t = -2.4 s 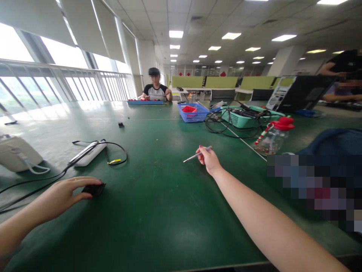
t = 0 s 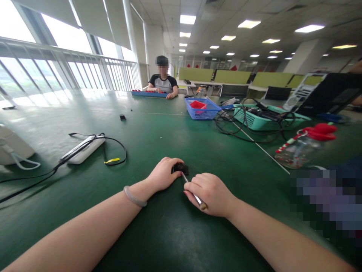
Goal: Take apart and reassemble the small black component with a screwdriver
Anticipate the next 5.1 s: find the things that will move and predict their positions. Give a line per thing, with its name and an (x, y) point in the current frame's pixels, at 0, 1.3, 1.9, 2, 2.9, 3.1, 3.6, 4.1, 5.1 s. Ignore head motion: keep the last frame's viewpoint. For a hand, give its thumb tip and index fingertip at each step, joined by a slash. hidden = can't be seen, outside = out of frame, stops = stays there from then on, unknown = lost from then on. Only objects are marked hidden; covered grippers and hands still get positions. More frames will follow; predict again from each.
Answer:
small screwdriver with clear handle: (193, 192) (196, 190) (200, 183) (199, 182) (203, 162) (203, 162) (200, 163) (210, 163) (208, 163)
small black insert with metal contacts: hidden hidden hidden hidden hidden hidden (184, 174) (183, 186) (183, 186)
right hand: (188, 191)/(187, 191) (192, 189)/(188, 187) (196, 184)/(193, 183) (196, 183)/(193, 182) (207, 156)/(204, 159) (207, 157)/(209, 155) (207, 159)/(211, 159) (217, 156)/(220, 151) (208, 163)/(212, 154)

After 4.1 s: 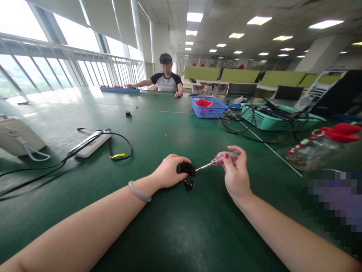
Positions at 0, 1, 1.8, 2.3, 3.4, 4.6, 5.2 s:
small screwdriver with clear handle: (217, 161) (216, 161) (209, 177) (201, 173) (207, 168) (216, 166) (219, 162)
left hand: (187, 174)/(191, 163) (187, 176)/(192, 164) (188, 176)/(193, 162) (188, 176)/(193, 163) (189, 176)/(194, 162) (180, 162)/(183, 160) (201, 193)/(202, 172)
right hand: (225, 154)/(228, 149) (216, 161)/(220, 151) (209, 181)/(210, 172) (202, 175)/(199, 168) (206, 170)/(206, 167) (213, 168)/(213, 160) (221, 155)/(222, 150)

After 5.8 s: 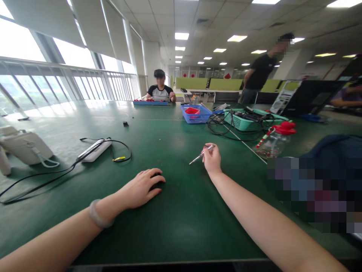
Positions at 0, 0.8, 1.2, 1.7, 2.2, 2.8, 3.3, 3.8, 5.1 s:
black component housing: (157, 178) (101, 175) stops
small black insert with metal contacts: (137, 176) (83, 182) (83, 184) (86, 169) (96, 170) hidden hidden hidden hidden
left hand: (161, 190)/(166, 182) (93, 181)/(94, 172) (92, 185)/(96, 169) (97, 170)/(91, 158) (96, 169)/(100, 162) (96, 171)/(106, 165) (96, 171)/(105, 164) stops

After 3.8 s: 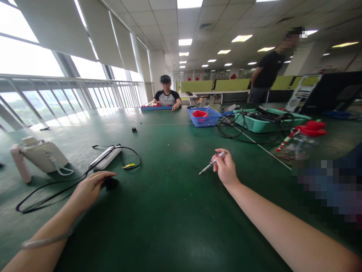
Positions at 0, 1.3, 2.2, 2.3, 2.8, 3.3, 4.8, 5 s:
small black insert with metal contacts: hidden hidden hidden hidden hidden hidden (102, 174) (103, 186)
left hand: (105, 180)/(113, 174) (105, 181)/(114, 175) (107, 180)/(114, 175) (107, 180)/(114, 175) (107, 180)/(114, 175) (106, 180)/(113, 175) (102, 178)/(102, 168) (110, 189)/(113, 178)

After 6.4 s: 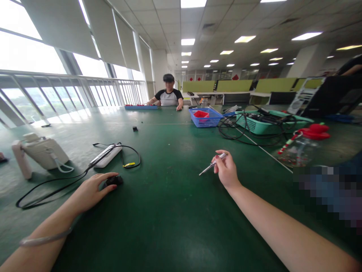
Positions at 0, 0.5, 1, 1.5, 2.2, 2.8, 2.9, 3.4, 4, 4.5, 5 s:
small screwdriver with clear handle: (213, 165) (240, 143) (239, 156) (215, 164) (215, 167) (212, 166) (211, 168) (207, 177) (203, 187) stops
black component housing: (114, 181) (114, 181) (144, 183) (195, 172) (191, 172) (190, 171) stops
left hand: (116, 186)/(118, 174) (117, 185)/(119, 175) (144, 190)/(150, 177) (196, 176)/(199, 169) (192, 175)/(194, 165) stops
right hand: (216, 156)/(216, 153) (243, 141)/(245, 139) (239, 145)/(232, 143) (218, 156)/(220, 157) (213, 155)/(216, 160) (217, 157)/(214, 167) (215, 159)/(212, 169) (205, 176)/(203, 178) (196, 189)/(198, 190) stops

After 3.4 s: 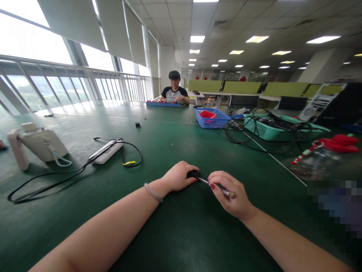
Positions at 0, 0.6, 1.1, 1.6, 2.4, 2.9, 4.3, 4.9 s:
small screwdriver with clear handle: (215, 187) (209, 196) (210, 197) (209, 197) (209, 195) (211, 194) (217, 174) (217, 181)
right hand: (213, 185)/(210, 187) (202, 198)/(203, 199) (203, 198)/(203, 197) (201, 196)/(202, 196) (203, 195)/(204, 196) (204, 191)/(204, 193) (213, 171)/(209, 178) (212, 177)/(209, 183)

